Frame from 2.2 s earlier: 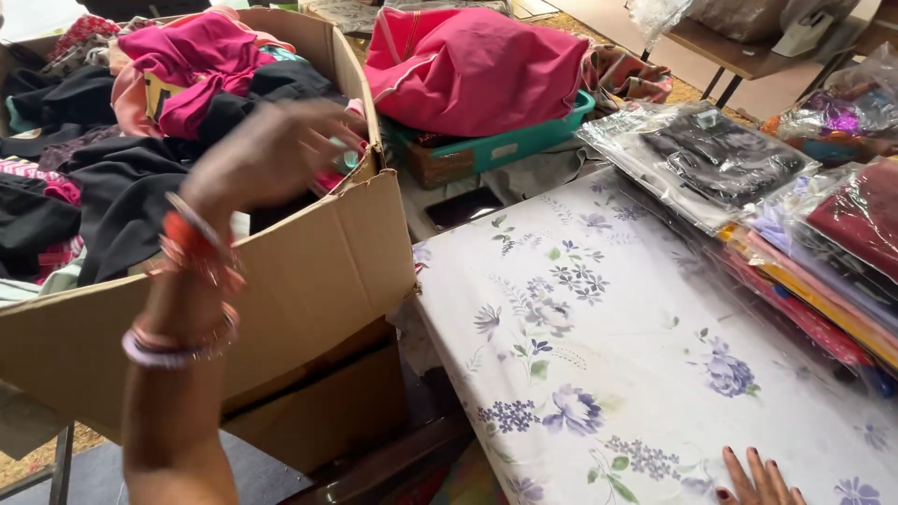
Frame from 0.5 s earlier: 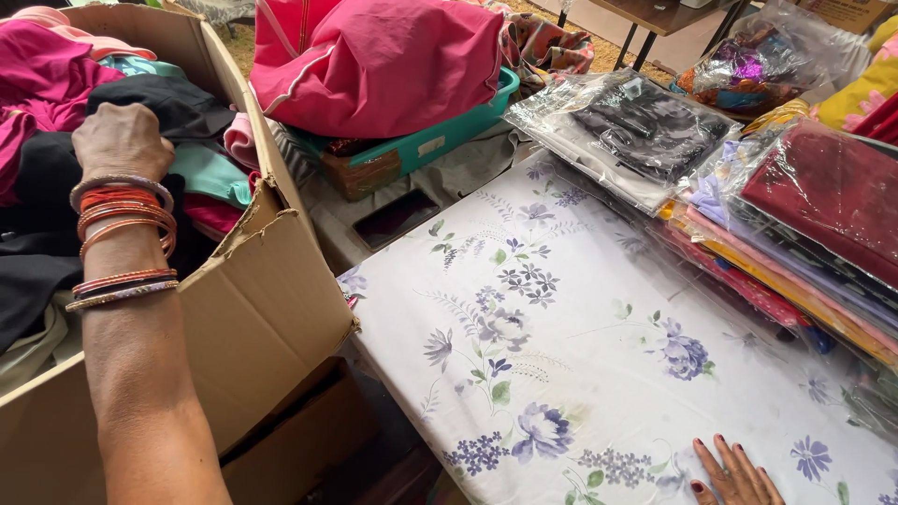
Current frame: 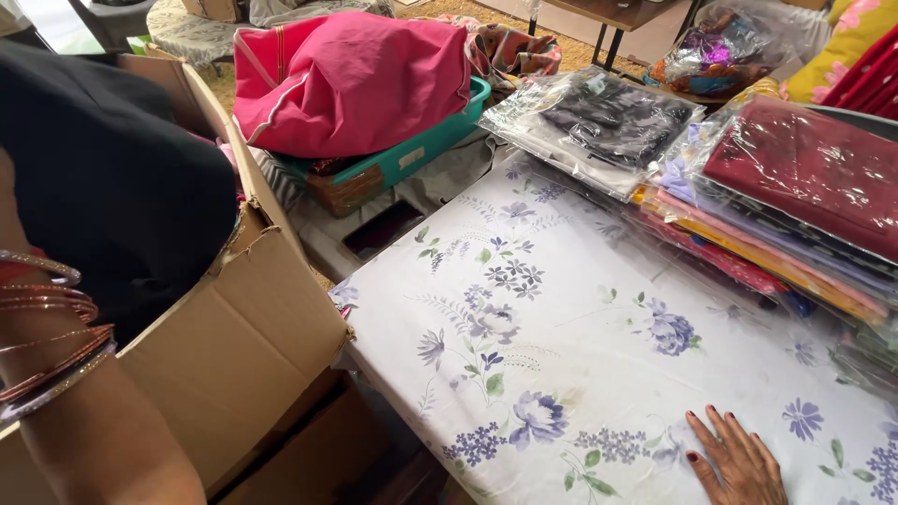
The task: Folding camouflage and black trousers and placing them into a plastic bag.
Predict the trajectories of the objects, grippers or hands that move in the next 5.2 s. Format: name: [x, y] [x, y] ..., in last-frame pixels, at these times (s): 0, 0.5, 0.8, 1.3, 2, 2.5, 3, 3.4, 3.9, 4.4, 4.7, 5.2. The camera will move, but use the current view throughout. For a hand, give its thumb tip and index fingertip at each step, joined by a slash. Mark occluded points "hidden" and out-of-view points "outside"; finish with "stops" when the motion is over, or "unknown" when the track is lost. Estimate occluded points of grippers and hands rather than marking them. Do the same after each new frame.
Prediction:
black cargo trousers with drawstring: [160, 154] [183, 165] [444, 291] [515, 323] [537, 336] [780, 482] outside outside [732, 399] [668, 475] [707, 476] [681, 467]
right hand: [693, 455]/[694, 416] [691, 451]/[691, 410] [695, 444]/[695, 404] [692, 440]/[691, 400] [683, 442]/[686, 403] outside/[793, 415] outside outside outside outside outside [838, 491]/[847, 486]

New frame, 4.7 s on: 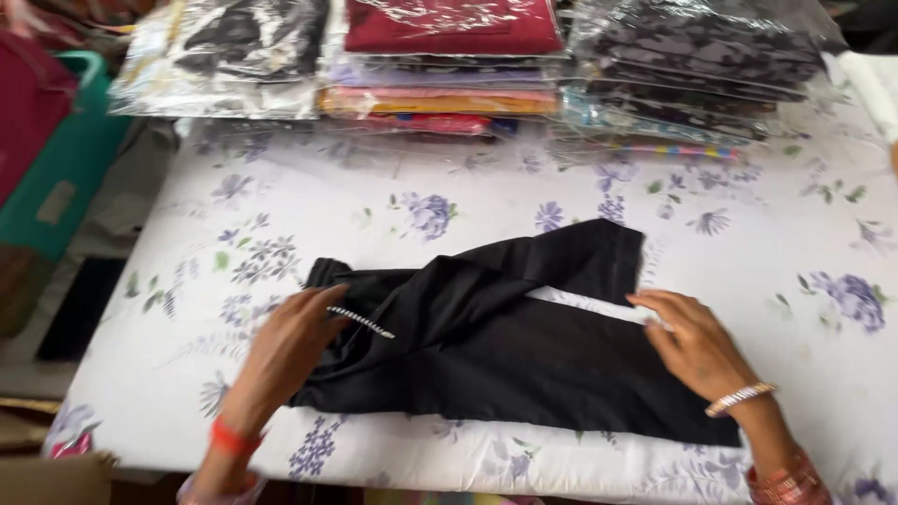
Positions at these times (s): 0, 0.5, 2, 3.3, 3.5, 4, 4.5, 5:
black cargo trousers with drawstring: [491, 344] [487, 335] [505, 380] [508, 312] [506, 311] [511, 308] [503, 306] [511, 303]
left hand: [344, 322]/[340, 287] [346, 280]/[340, 264] [364, 332]/[358, 298] [356, 316]/[352, 297] [352, 331]/[340, 305] [356, 332]/[343, 306] [378, 258]/[365, 235] [374, 233]/[365, 227]
right hand: [656, 328]/[642, 299] [597, 258]/[601, 249] [714, 361]/[721, 332] [661, 294]/[683, 274] [681, 311]/[702, 295] [706, 263]/[725, 252] [672, 278]/[707, 261] [701, 272]/[733, 273]

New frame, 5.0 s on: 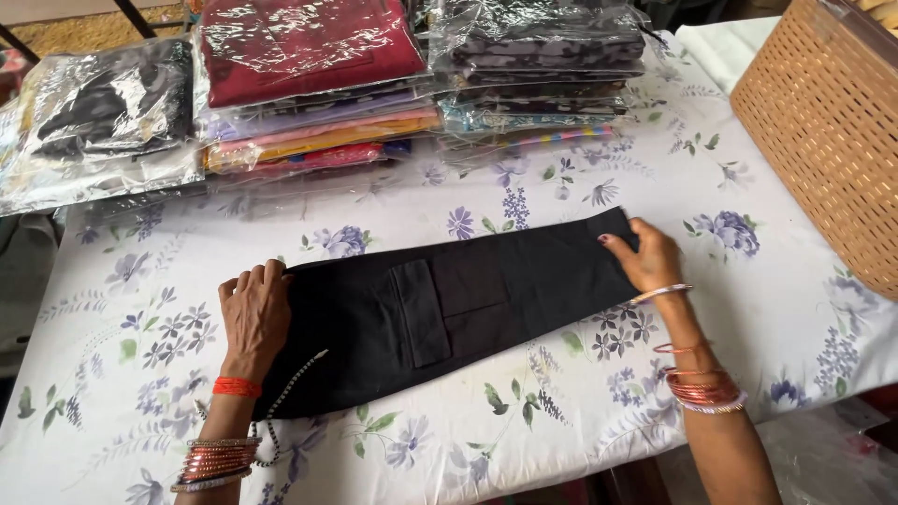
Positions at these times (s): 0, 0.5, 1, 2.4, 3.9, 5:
black cargo trousers with drawstring: [442, 311] [460, 306] [455, 304] [419, 306] [434, 318] [433, 325]
left hand: [291, 277]/[280, 274] [327, 300]/[333, 281] [364, 381]/[358, 362] [469, 375]/[467, 329] [379, 313]/[378, 307] [387, 326]/[394, 303]
right hand: [602, 239]/[628, 233] [604, 241]/[618, 220] [619, 275]/[648, 242] [492, 339]/[484, 291] [497, 274]/[488, 235] [355, 278]/[338, 229]

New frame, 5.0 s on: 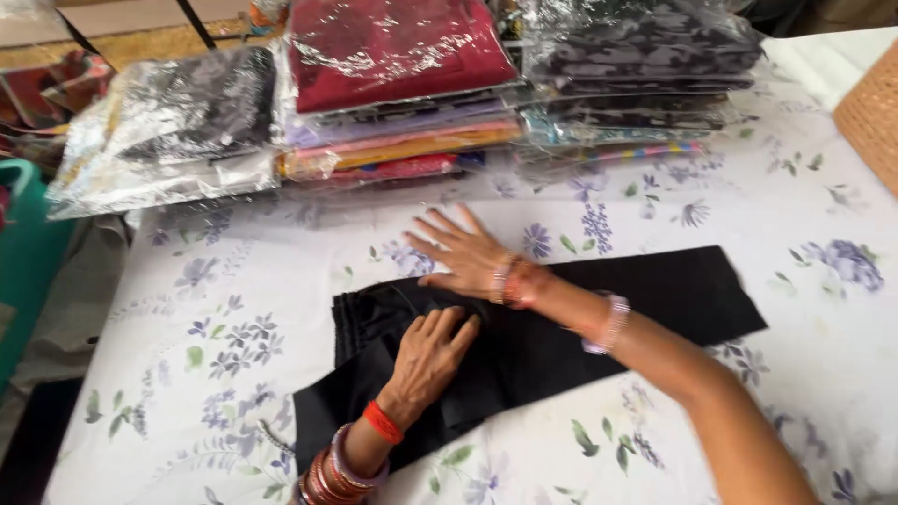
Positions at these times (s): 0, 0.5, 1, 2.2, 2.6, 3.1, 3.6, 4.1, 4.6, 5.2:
black cargo trousers with drawstring: [512, 344] [497, 330] [508, 317] [514, 309] [507, 324] [516, 321] [507, 328] [503, 327] [507, 334] [548, 329]
left hand: [466, 343]/[475, 320] [467, 379]/[477, 363] [483, 359]/[483, 354] [481, 338]/[478, 292] [485, 332]/[478, 290] [481, 343]/[474, 295] [397, 329]/[378, 291] [328, 405]/[284, 367] [370, 366]/[341, 361] [581, 277]/[586, 246]
right hand: [425, 288]/[409, 236] [559, 390]/[520, 344] [473, 476]/[434, 427] [689, 264]/[701, 224] [645, 271]/[670, 227] [600, 298]/[604, 254] [682, 259]/[701, 223] [683, 263]/[702, 231] [693, 268]/[707, 235] [748, 256]/[692, 244]

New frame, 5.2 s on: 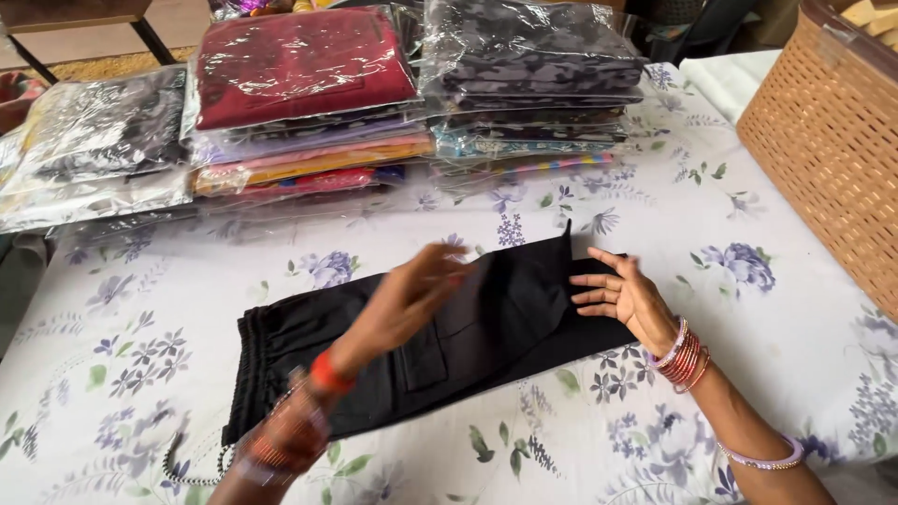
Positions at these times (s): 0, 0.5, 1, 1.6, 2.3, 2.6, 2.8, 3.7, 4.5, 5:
black cargo trousers with drawstring: [442, 337] [433, 330] [430, 330] [425, 334] [431, 338] [433, 330] [426, 323] [427, 332] [389, 382] [425, 351]
left hand: [452, 283]/[461, 253] [296, 395]/[275, 363] [265, 390]/[250, 366] [280, 368]/[253, 344] [311, 332]/[293, 286] [326, 330]/[305, 284] [408, 365]/[391, 309] [244, 446]/[275, 408] [90, 405]/[99, 377] [244, 322]/[248, 311]
right hand: [634, 259]/[595, 250] [536, 294]/[557, 239] [638, 289]/[642, 264] [612, 293]/[619, 262] [588, 276]/[593, 239] [582, 271]/[595, 233] [477, 340]/[474, 286] [568, 317]/[578, 266] [672, 298]/[670, 291] [599, 275]/[609, 268]

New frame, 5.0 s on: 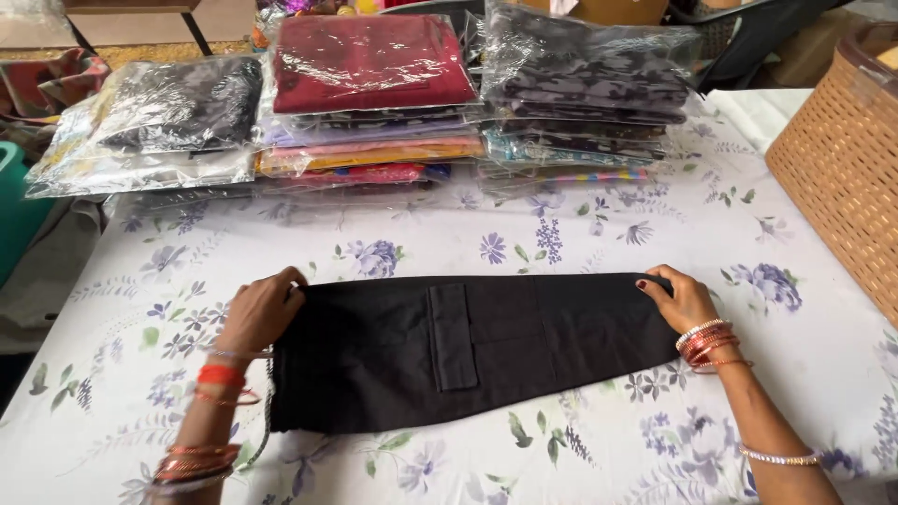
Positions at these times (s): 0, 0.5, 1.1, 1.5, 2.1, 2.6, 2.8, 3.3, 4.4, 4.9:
black cargo trousers with drawstring: [470, 341] [479, 339] [474, 338] [472, 331] [466, 338] [473, 340] [470, 344] [468, 342] [459, 194] [483, 296]
left hand: [301, 295]/[304, 286] [470, 347]/[455, 299] [367, 349]/[342, 295] [468, 378]/[452, 321] [344, 416]/[314, 363] [441, 324]/[433, 279] [363, 298]/[345, 258] [323, 303]/[315, 287] [254, 239]/[251, 235] [301, 371]/[299, 357]
right hand: [639, 284]/[649, 278] [493, 339]/[484, 295] [638, 295]/[636, 258] [493, 371]/[482, 315] [653, 326]/[662, 282] [504, 336]/[501, 288] [606, 285]/[616, 246] [625, 286]/[633, 260] [663, 204]/[670, 197] [689, 292]/[691, 282]

